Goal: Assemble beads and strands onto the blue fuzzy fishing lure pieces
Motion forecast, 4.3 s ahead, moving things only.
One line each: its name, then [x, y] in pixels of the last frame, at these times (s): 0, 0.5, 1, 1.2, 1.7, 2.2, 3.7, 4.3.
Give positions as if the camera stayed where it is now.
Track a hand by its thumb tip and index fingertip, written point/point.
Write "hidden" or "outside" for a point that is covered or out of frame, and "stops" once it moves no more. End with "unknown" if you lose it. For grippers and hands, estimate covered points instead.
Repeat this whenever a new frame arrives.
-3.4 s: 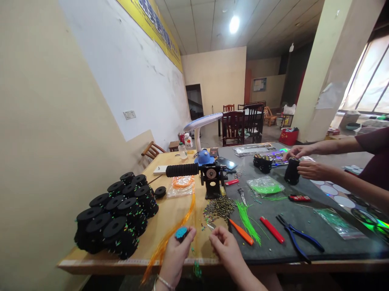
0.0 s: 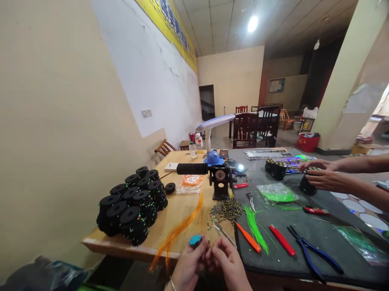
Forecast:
left hand: [208, 238]/[207, 246] [210, 240]/[208, 247] [210, 244]/[209, 242] [209, 242]/[208, 243] [209, 239]/[208, 243] [211, 241]/[211, 242] [215, 245]/[214, 245] [215, 245]/[213, 246]
right hand: [212, 246]/[213, 254] [211, 244]/[214, 254] [213, 243]/[215, 251] [212, 243]/[213, 251] [212, 242]/[211, 246] [213, 240]/[217, 247] [214, 248]/[221, 257] [215, 249]/[221, 257]

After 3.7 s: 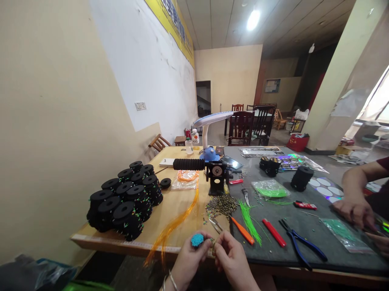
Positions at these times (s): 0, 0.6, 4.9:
right hand: [211, 242]/[218, 250] [212, 243]/[217, 250] [223, 243]/[221, 237]

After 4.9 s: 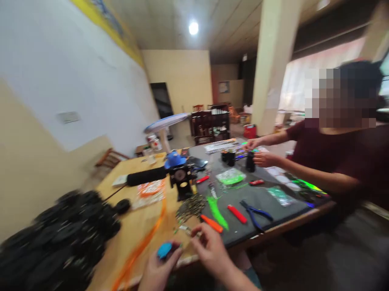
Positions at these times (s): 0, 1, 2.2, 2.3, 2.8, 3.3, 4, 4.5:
blue fuzzy lure piece: [165, 250] [159, 251] [174, 260] [178, 262] [165, 250] [162, 251] stops
orange-handled needle tool: [211, 224] [211, 224] [211, 224] [211, 224] [211, 224] [207, 219] [191, 241] [191, 243]
left hand: [182, 250]/[178, 249] [178, 248]/[175, 239] [184, 252]/[187, 253] [183, 255]/[187, 259] [180, 243]/[179, 246] [178, 244]/[177, 250] [175, 241]/[174, 247] [176, 241]/[177, 248]
right hand: [190, 243]/[188, 238] [184, 247]/[186, 253] [182, 246]/[188, 256] [182, 245]/[187, 256] [183, 243]/[185, 249] [205, 221]/[206, 219] [188, 242]/[186, 249] [188, 246]/[183, 242]

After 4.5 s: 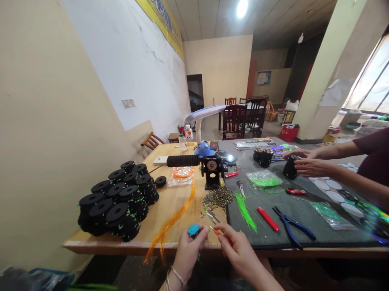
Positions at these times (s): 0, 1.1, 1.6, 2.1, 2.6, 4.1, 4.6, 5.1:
blue fuzzy lure piece: [194, 230] [196, 233] [197, 229] [208, 239] [198, 234] [207, 250] [202, 241] [201, 239]
orange-handled needle tool: [218, 233] [217, 235] [216, 236] [216, 235] [217, 236] [233, 253] [226, 244] [234, 214]
left hand: [208, 227]/[206, 232] [210, 230]/[207, 236] [211, 229]/[206, 235] [208, 236]/[211, 236] [211, 230]/[208, 238] [219, 250]/[220, 252] [217, 239]/[214, 248] unknown
right hand: [218, 235]/[212, 230] [217, 237]/[210, 231] [221, 243]/[211, 239] [219, 240]/[212, 236] [219, 238]/[218, 247] [231, 253]/[227, 257] [226, 242]/[224, 250] [241, 221]/[233, 214]

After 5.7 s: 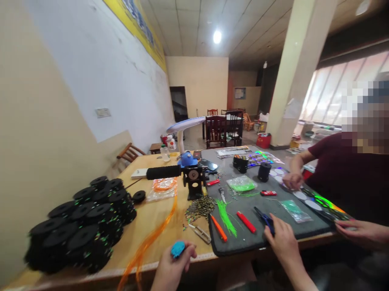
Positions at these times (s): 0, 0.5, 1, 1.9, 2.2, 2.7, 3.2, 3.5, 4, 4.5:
blue fuzzy lure piece: [178, 249] [178, 247] [179, 248] [187, 254] [189, 255] [191, 255] [182, 260] [176, 261] [168, 262] [168, 259]
blue-handled pliers: [265, 220] [219, 257] [213, 261] [214, 251] [220, 256] [230, 257] [257, 217] stops
silver thread snips: [199, 233] [199, 233] [199, 233] [199, 233] [199, 233] [199, 233] [199, 233] [199, 233] [196, 226] [204, 223]
left hand: [194, 245]/[194, 252] [196, 241]/[194, 248] [197, 243]/[195, 250] [201, 254]/[199, 256] [204, 253]/[204, 255] [209, 251]/[207, 256] [200, 255]/[199, 257] [195, 253]/[193, 258] [187, 251]/[183, 261] [187, 250]/[183, 260]
right hand: [266, 225]/[267, 216] [222, 269]/[215, 253] [216, 273]/[207, 258] [211, 260]/[211, 261] [217, 267]/[215, 261] [234, 264]/[230, 251] [259, 220]/[259, 213] [221, 232]/[218, 229] [206, 235]/[199, 231] [211, 229]/[207, 227]

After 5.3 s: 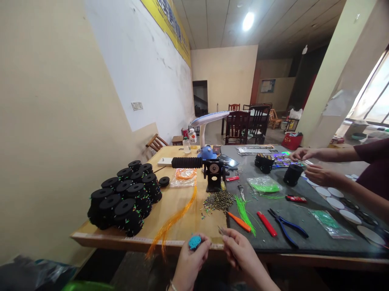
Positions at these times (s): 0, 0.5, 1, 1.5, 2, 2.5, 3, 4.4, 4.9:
blue fuzzy lure piece: [195, 242] [198, 245] [200, 247] [200, 249] [194, 247] [193, 245] [205, 249] [212, 259] [206, 254]
silver thread snips: [222, 232] [218, 247] [217, 249] [222, 247] [219, 231] [222, 232] stops
long red lighter: [267, 225] [267, 225] [267, 225] [267, 225] [267, 225] [261, 217] [241, 246] [227, 250] [247, 235]
left hand: [213, 238]/[207, 246] [216, 243]/[210, 250] [217, 247]/[211, 251] [219, 247]/[213, 251] [211, 242]/[208, 252] [211, 242]/[207, 248] [218, 243]/[217, 248] [209, 255]/[218, 254] [218, 248]/[217, 254]
right hand: [222, 235]/[221, 234] [220, 253]/[220, 262] [218, 253]/[218, 265] [224, 249]/[225, 266] [221, 231]/[222, 233] [261, 220]/[258, 220] [240, 231]/[237, 245] [228, 232]/[227, 265] [250, 229]/[243, 238]

